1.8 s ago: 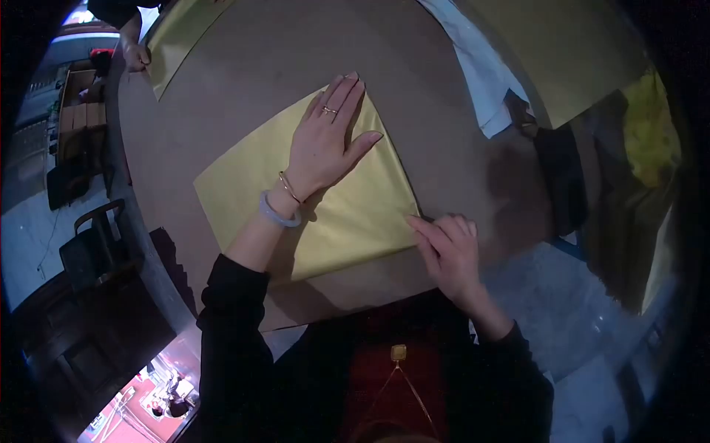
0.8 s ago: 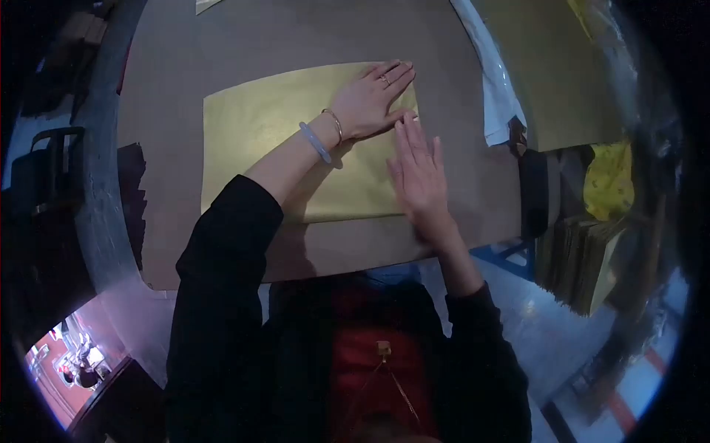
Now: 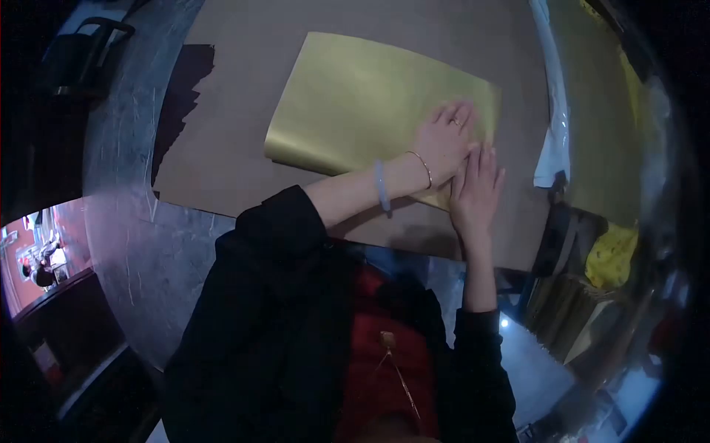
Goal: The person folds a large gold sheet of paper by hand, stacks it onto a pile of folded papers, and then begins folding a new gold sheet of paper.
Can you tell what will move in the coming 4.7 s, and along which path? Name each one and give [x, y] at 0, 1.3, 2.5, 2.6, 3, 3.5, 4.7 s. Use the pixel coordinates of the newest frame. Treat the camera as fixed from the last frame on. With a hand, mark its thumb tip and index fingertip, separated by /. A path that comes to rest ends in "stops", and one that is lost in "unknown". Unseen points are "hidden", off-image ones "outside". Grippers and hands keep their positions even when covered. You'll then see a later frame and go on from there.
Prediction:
folded gold paper sheet: [383, 113] [388, 117] [402, 124] [400, 124] [391, 120] [390, 116] [330, 98]
left hand: [470, 145]/[471, 114] [335, 145]/[314, 110] [329, 141]/[313, 108] [328, 140]/[311, 107] [382, 212]/[383, 175] unknown
right hand: [457, 168]/[473, 144] [461, 167]/[478, 143] [504, 194]/[525, 165] [495, 192]/[519, 160] [486, 196]/[486, 204] [486, 187]/[484, 202] [269, 140]/[284, 131]

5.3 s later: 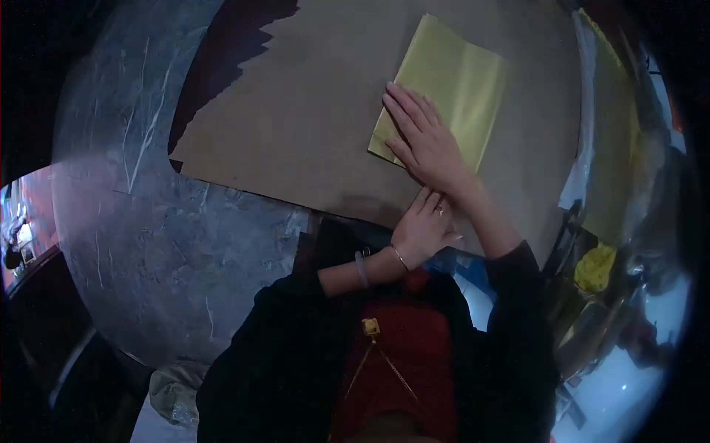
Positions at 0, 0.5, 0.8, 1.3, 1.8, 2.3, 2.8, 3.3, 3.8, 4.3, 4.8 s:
folded gold paper sheet: [442, 97] [442, 99] [443, 99] [442, 100] [450, 99] [447, 105] [447, 106] [448, 108] [451, 107] [446, 108] [451, 110]
left hand: [457, 234]/[446, 197] [460, 238]/[452, 197] [457, 240]/[452, 196] [457, 244]/[453, 200] [409, 191]/[397, 152] [407, 190]/[395, 153] [403, 181]/[393, 150] [371, 161]/[431, 82] [371, 156]/[418, 69] [372, 160]/[419, 66] [368, 152]/[419, 65]
right hand: [387, 139]/[387, 97] [395, 144]/[385, 109] [392, 146]/[381, 109] [390, 147]/[381, 109] [393, 148]/[390, 103] [416, 79]/[412, 45] [425, 56]/[428, 32] [426, 54]/[428, 31] [437, 105]/[443, 69] [474, 61]/[483, 33] [453, 164]/[453, 128]

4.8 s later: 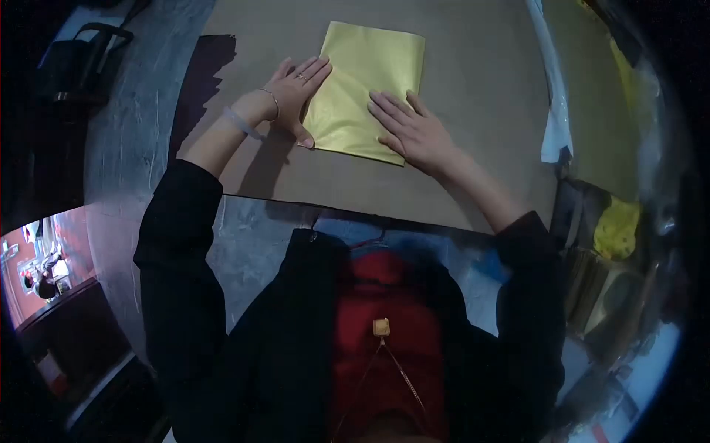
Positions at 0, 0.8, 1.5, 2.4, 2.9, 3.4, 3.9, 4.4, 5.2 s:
folded gold paper sheet: [365, 90] [363, 88] [363, 88] [361, 87] [365, 89] [364, 91] [234, 47] [221, 61] [234, 42]
right hand: [381, 137]/[372, 105] [343, 187]/[324, 152] [408, 152]/[397, 119] [381, 133]/[383, 102] [384, 134]/[386, 105] [419, 122]/[412, 129] [275, 66]/[281, 73] [255, 81]/[272, 58] [590, 196]/[602, 184]

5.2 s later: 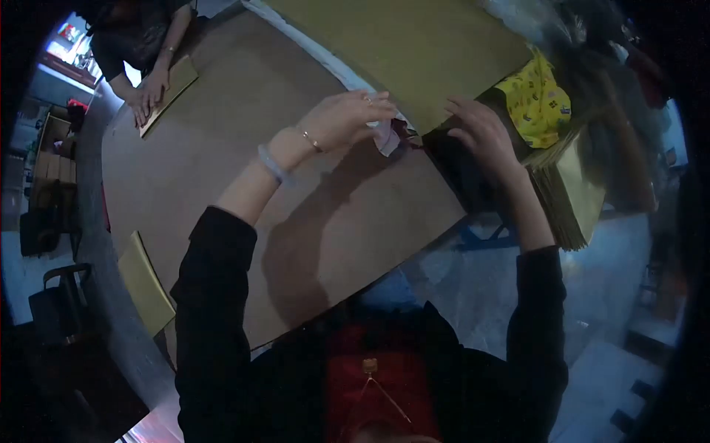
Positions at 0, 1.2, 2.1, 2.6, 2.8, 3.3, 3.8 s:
left hand: [376, 137]/[393, 118] [398, 104]/[416, 96] [404, 96]/[406, 96] [406, 100]/[407, 97] stops
right hand: [455, 130]/[454, 106] [445, 123]/[439, 111] [442, 119]/[442, 96] [440, 115]/[441, 107] [441, 113]/[443, 107] [437, 119]/[439, 108] [437, 113]/[444, 107]

